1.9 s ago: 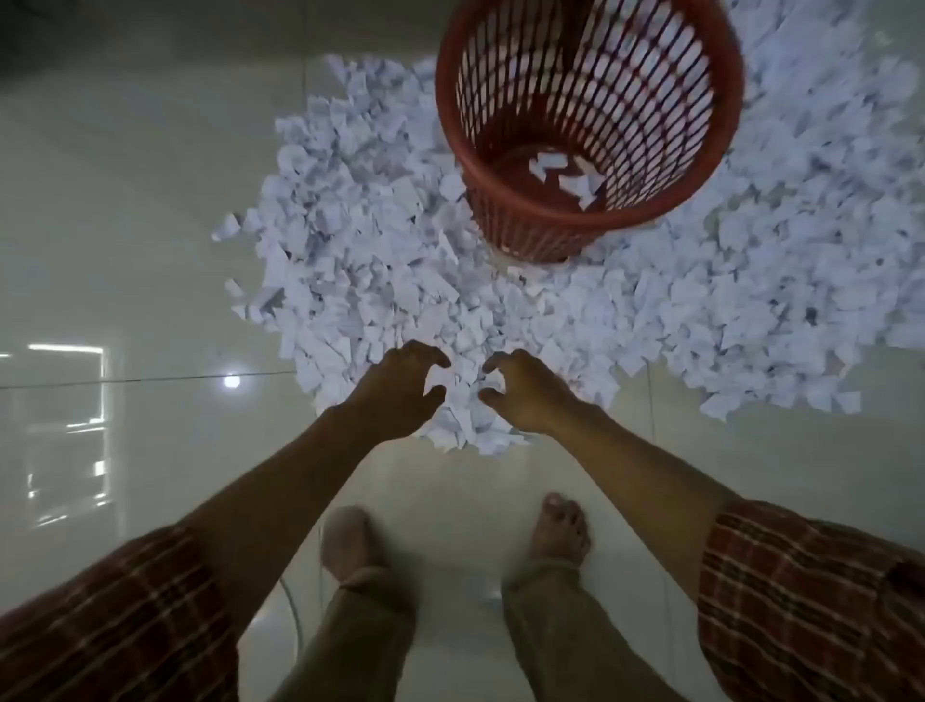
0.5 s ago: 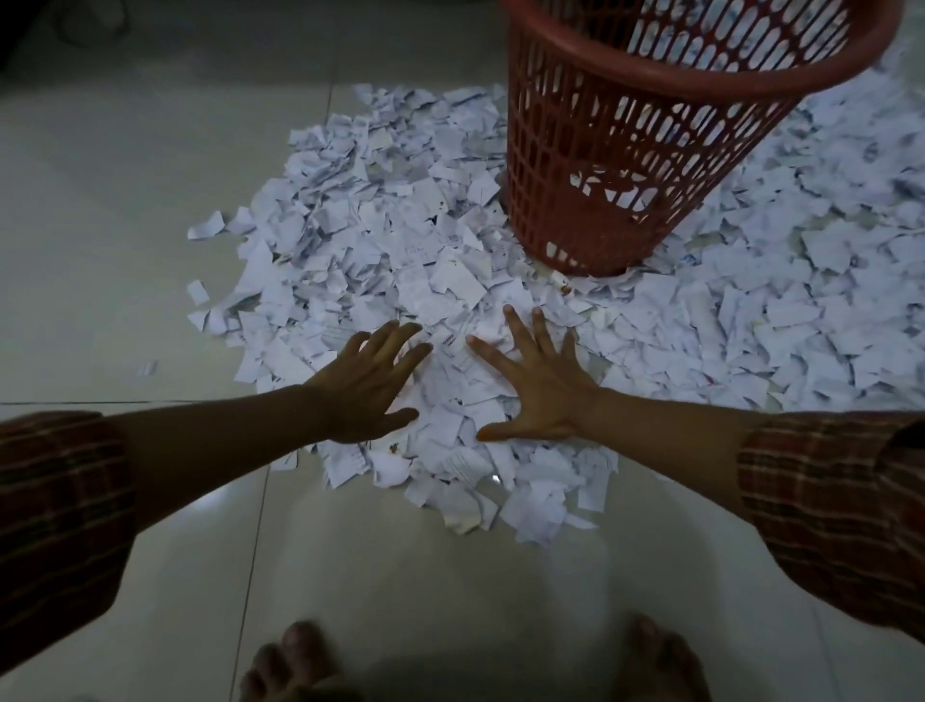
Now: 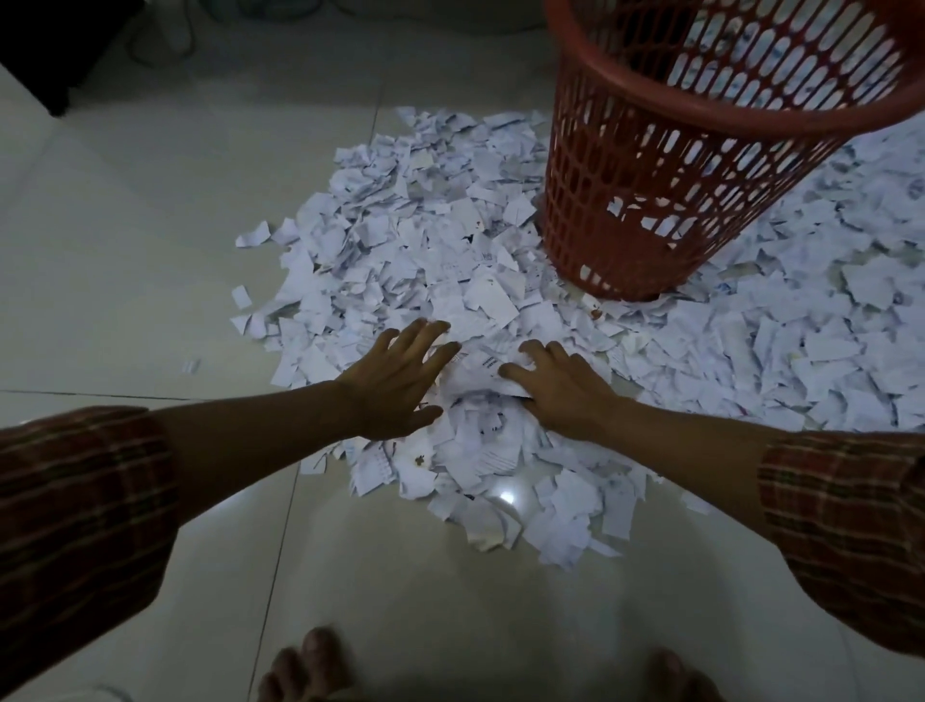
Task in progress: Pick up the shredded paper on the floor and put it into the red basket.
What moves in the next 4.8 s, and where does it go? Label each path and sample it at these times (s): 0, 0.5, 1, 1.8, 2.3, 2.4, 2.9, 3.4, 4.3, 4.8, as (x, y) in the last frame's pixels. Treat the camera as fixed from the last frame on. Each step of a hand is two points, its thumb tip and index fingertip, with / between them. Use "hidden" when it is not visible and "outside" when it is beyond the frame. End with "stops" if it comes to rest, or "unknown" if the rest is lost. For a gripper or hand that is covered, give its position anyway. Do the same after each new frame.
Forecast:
handful of white paper scraps: (499, 376) (555, 354) (580, 353) (538, 228) outside outside outside hidden hidden hidden
handful of white paper scraps: hidden hidden (506, 339) (453, 248) (484, 23) outside outside outside hidden hidden
left hand: (447, 407)/(456, 336) (475, 406)/(485, 294) (516, 365)/(524, 309) (457, 256)/(460, 233) (507, 27)/outside outside outside outside (768, 25)/outside (514, 111)/(511, 67)
right hand: (517, 400)/(504, 369) (583, 371)/(572, 351) (604, 373)/(590, 351) (569, 266)/(553, 231) outside outside outside (763, 33)/outside outside (620, 62)/(635, 56)

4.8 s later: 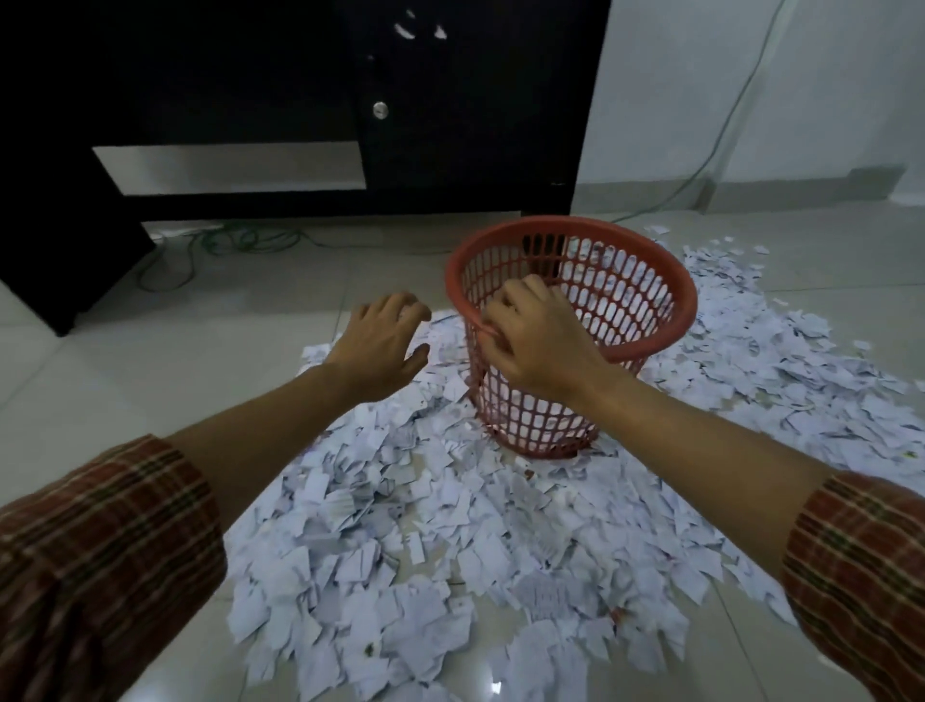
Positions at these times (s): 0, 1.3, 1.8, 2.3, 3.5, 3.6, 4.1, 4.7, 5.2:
handful of white paper scraps: hidden hidden (385, 471) (389, 458) (427, 256) (445, 249) (514, 244) hidden hidden
handful of white paper scraps: hidden hidden hidden (459, 501) (536, 268) (560, 259) hidden hidden hidden
left hand: (429, 347)/(425, 318) (389, 509)/(348, 468) (392, 484)/(385, 461) (392, 466)/(387, 455) (434, 263)/(431, 253) (452, 256)/(449, 246) (523, 253)/(520, 240) (599, 290)/(573, 237) (536, 293)/(541, 293)
right hand: (485, 330)/(496, 322) (429, 533)/(465, 476) (422, 537)/(458, 470) (458, 515)/(458, 496) (557, 236)/(558, 225) (583, 227)/(584, 223) (578, 271)/(574, 274) (636, 278)/(630, 293) (532, 340)/(537, 349)

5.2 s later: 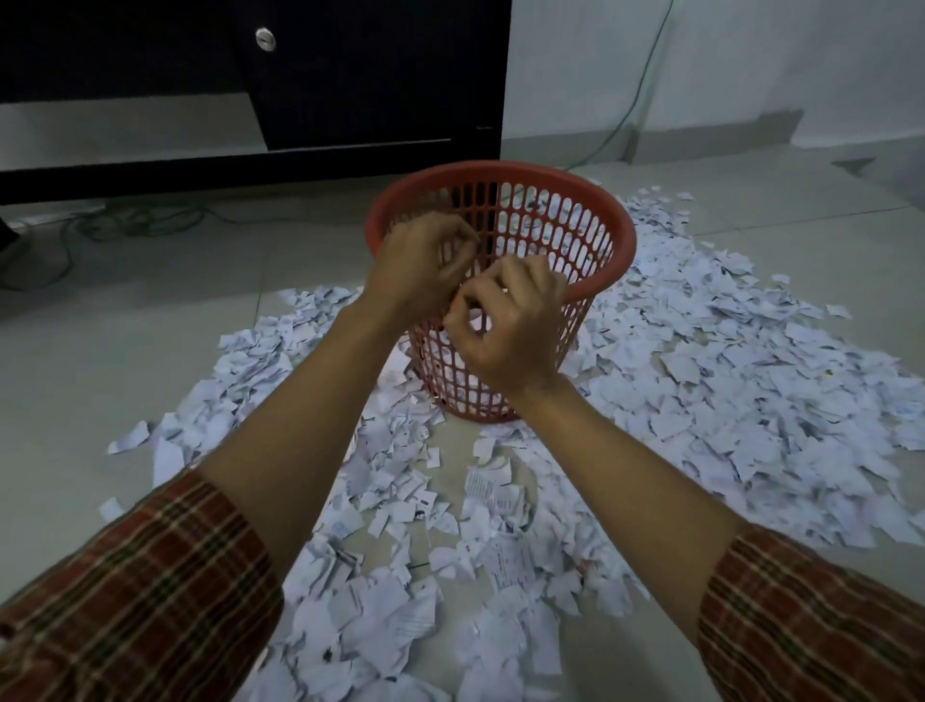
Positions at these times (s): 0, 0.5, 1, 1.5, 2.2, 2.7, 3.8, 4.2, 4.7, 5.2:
handful of white paper scraps: hidden hidden hidden hidden (433, 524) (420, 500) (425, 457) (372, 359) (457, 223) (486, 265)
handful of white paper scraps: hidden hidden hidden hidden hidden (348, 519) (357, 430) (314, 309) (396, 166) (456, 150)
left hand: (466, 238)/(472, 238) (419, 299)/(419, 289) (421, 327)/(419, 301) (394, 397)/(390, 356) (352, 518)/(295, 472) (404, 541)/(337, 463) (357, 449)/(346, 453) (306, 333)/(296, 339) (391, 194)/(371, 195) (453, 165)/(438, 166)
right hand: (466, 290)/(473, 300) (457, 433)/(466, 426) (496, 497)/(542, 453) (415, 582)/(438, 486) (437, 539)/(436, 519) (419, 502)/(427, 488) (417, 443)/(429, 431) (350, 348)/(366, 329) (440, 191)/(458, 179) (474, 217)/(487, 215)

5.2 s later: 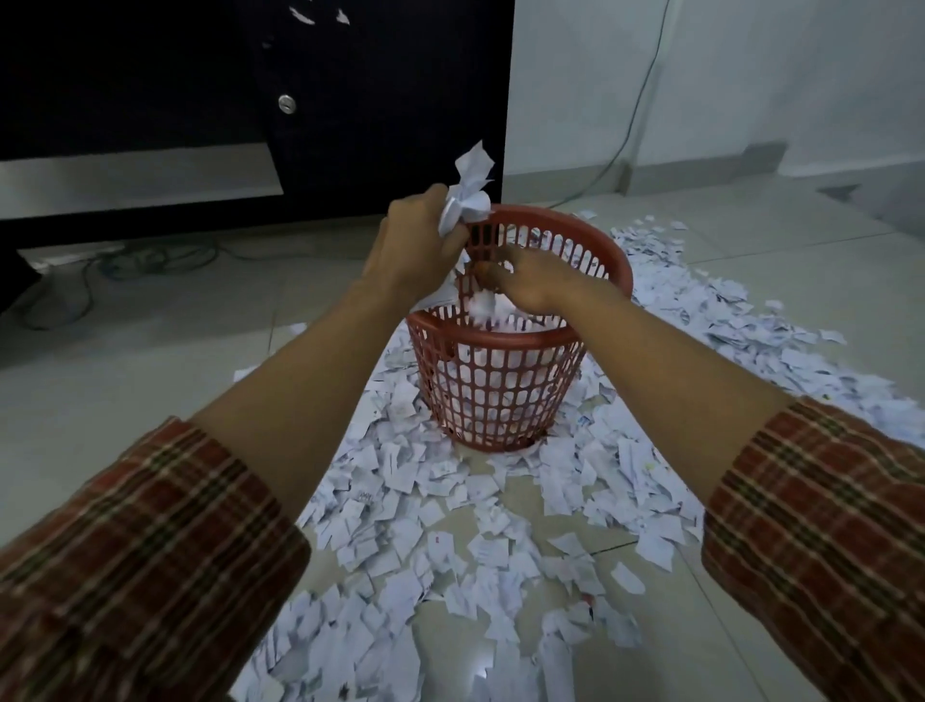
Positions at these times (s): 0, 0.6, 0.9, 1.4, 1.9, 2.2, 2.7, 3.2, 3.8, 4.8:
handful of white paper scraps: hidden hidden hidden hidden hidden hidden hidden (350, 416) (278, 454) (311, 378)
handful of white paper scraps: hidden hidden hidden hidden hidden hidden hidden hidden (338, 511) (381, 462)
left hand: (460, 219)/(446, 219) (530, 248)/(491, 209) (496, 243)/(486, 224) (378, 257)/(373, 257) (338, 393)/(323, 358) (347, 434)/(321, 380) (385, 462)/(368, 418) (349, 428)/(348, 403) (276, 470)/(276, 436) (314, 389)/(304, 373)
right hand: (479, 262)/(491, 258) (536, 273)/(539, 286) (504, 269)/(507, 277) (397, 331)/(405, 330) (389, 444)/(393, 436) (395, 486)/(396, 469) (402, 484)/(402, 467) (371, 522)/(394, 470) (283, 552)/(316, 464) (376, 447)/(377, 440)

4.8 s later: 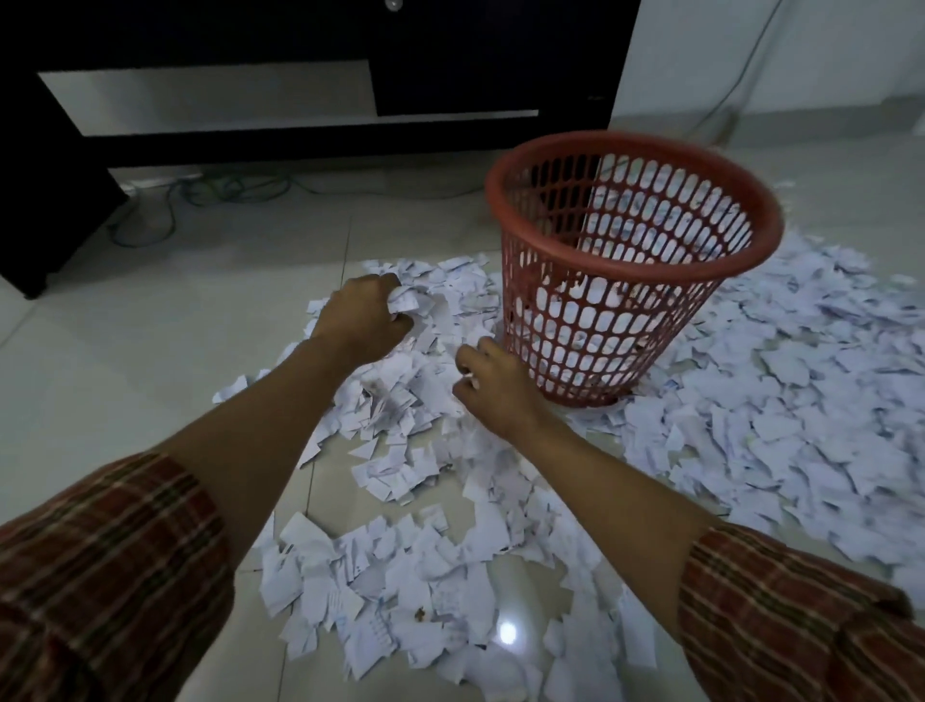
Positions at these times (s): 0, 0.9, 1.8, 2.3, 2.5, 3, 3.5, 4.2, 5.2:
handful of white paper scraps: (405, 304) (555, 163) (609, 249) hidden hidden hidden hidden hidden hidden
handful of white paper scraps: (470, 398) (640, 216) hidden hidden hidden hidden hidden hidden hidden
left hand: (408, 315)/(397, 299) (540, 165)/(536, 161) (631, 220)/(614, 161) (576, 175)/(575, 177) (524, 207)/(522, 208) (404, 371)/(404, 367) (377, 441)/(372, 425) (496, 449)/(449, 413) (469, 459)/(446, 400)
right hand: (465, 383)/(467, 376) (661, 158)/(664, 156) (707, 187)/(692, 193) (601, 204)/(595, 213) (531, 291)/(533, 292) (407, 626)/(384, 552) (437, 565)/(417, 520) (544, 521)/(571, 454) (515, 519)/(510, 501)

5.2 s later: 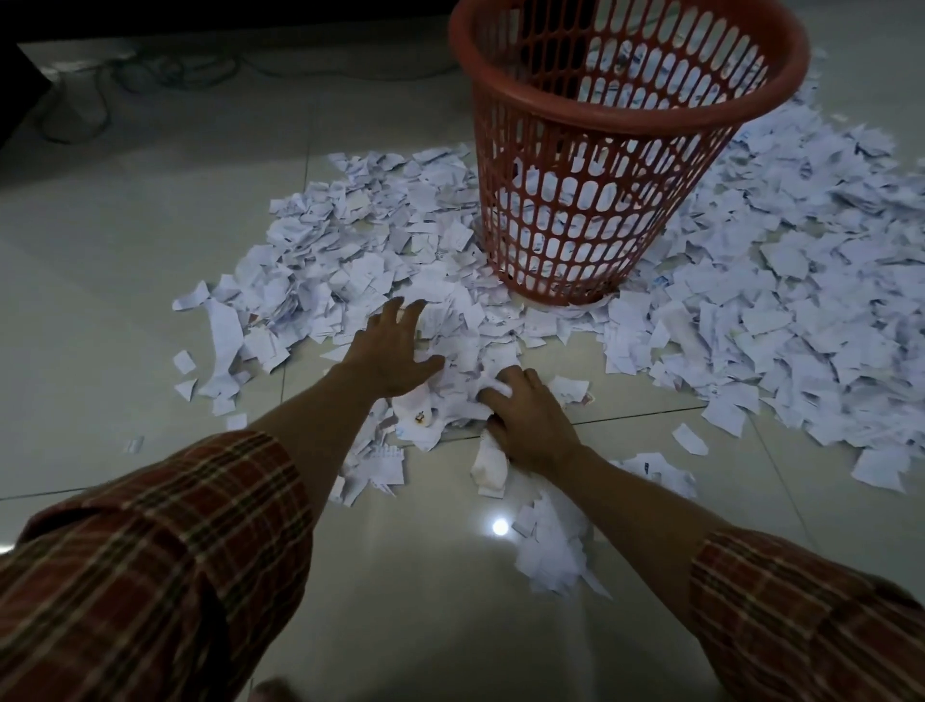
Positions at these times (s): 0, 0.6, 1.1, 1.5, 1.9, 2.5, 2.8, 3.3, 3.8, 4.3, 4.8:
handful of white paper scraps: (491, 397) (570, 374) (530, 354) (501, 287) (445, 139) outside outside outside hidden hidden hidden
handful of white paper scraps: hidden (472, 368) (464, 344) (429, 249) (375, 106) outside outside outside hidden hidden hidden
left hand: (444, 358)/(419, 298) (504, 375)/(491, 328) (463, 348)/(463, 327) (430, 248)/(422, 232) (371, 114)/(363, 103) outside outside outside outside (553, 30)/(551, 43) (412, 248)/(410, 253)
right hand: (491, 415)/(487, 399) (573, 384)/(570, 381) (535, 360)/(531, 354) (500, 288)/(500, 290) (454, 142)/(447, 132) outside outside outside (634, 8)/outside (589, 3)/(583, 20) (463, 307)/(469, 310)

